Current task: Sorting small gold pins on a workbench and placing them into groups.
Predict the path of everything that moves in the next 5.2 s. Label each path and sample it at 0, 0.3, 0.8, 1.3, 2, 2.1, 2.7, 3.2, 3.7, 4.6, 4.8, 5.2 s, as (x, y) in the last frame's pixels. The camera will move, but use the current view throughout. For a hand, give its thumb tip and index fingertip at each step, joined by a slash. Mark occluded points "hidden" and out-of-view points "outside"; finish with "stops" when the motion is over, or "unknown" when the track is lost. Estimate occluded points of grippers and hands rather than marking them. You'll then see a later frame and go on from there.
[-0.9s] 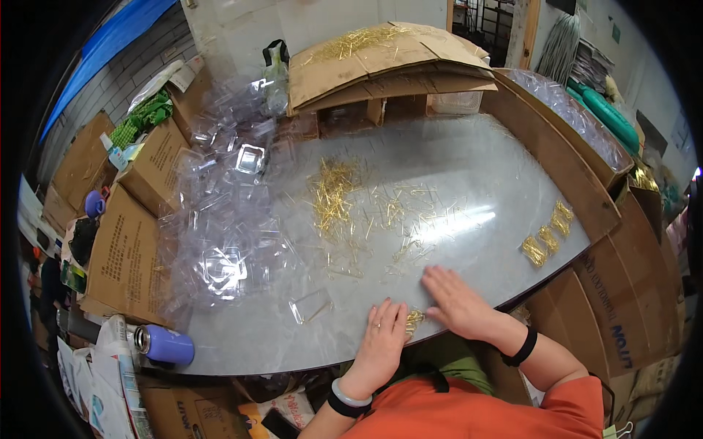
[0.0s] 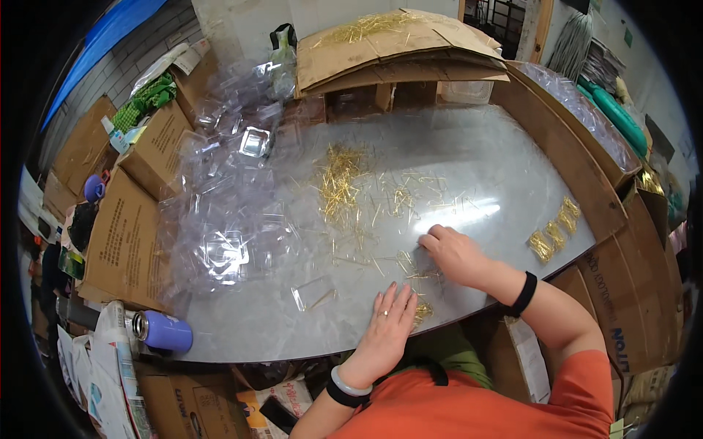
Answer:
small bunch of gold pins: (421, 313) (421, 313) (421, 313) (421, 313) (419, 307) (418, 305) (430, 302) (427, 302) (428, 303) (420, 308) (414, 308) (403, 309)
left hand: (408, 328)/(413, 297) (408, 326)/(410, 292) (408, 326)/(414, 296) (408, 324)/(415, 294) (409, 325)/(400, 283) (408, 326)/(399, 282) (412, 320)/(409, 287) (410, 318)/(405, 285) (409, 317)/(407, 288) (405, 321)/(405, 283) (411, 320)/(407, 281) (343, 318)/(337, 296)
right hand: (436, 261)/(426, 250) (431, 285)/(419, 269) (436, 286)/(423, 274) (394, 267)/(395, 259) (419, 293)/(400, 280) (428, 297)/(407, 277) (436, 309)/(427, 277) (435, 298)/(421, 268) (441, 282)/(424, 257) (417, 316)/(411, 287) (422, 314)/(413, 288) (423, 314)/(409, 294)

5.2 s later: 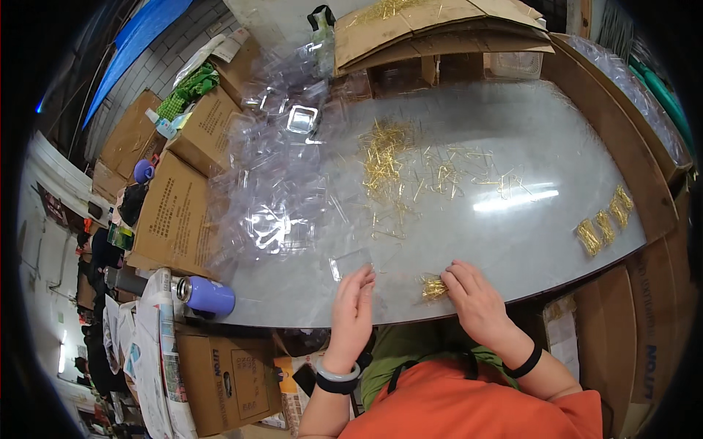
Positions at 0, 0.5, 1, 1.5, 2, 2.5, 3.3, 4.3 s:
small bunch of gold pins: (434, 288) (439, 278) (439, 280) (439, 280) (416, 329) (416, 335) (429, 305) (447, 293)
small clear plastic box: (350, 264) (350, 264) (350, 264) (404, 356) (416, 342) (418, 341) (429, 305) (453, 294)
left hand: (377, 292)/(374, 269) (422, 286)/(421, 277) (316, 273)/(311, 269) (378, 351)/(378, 356) (401, 336)/(406, 337) (401, 333)/(405, 327) (427, 311)/(416, 275) (440, 312)/(435, 284)
right hand: (459, 296)/(447, 274) (459, 292)/(449, 267) (455, 292)/(449, 266) (451, 293)/(449, 269) (435, 333)/(426, 313) (436, 336)/(425, 323) (444, 306)/(429, 292) (474, 283)/(470, 272)

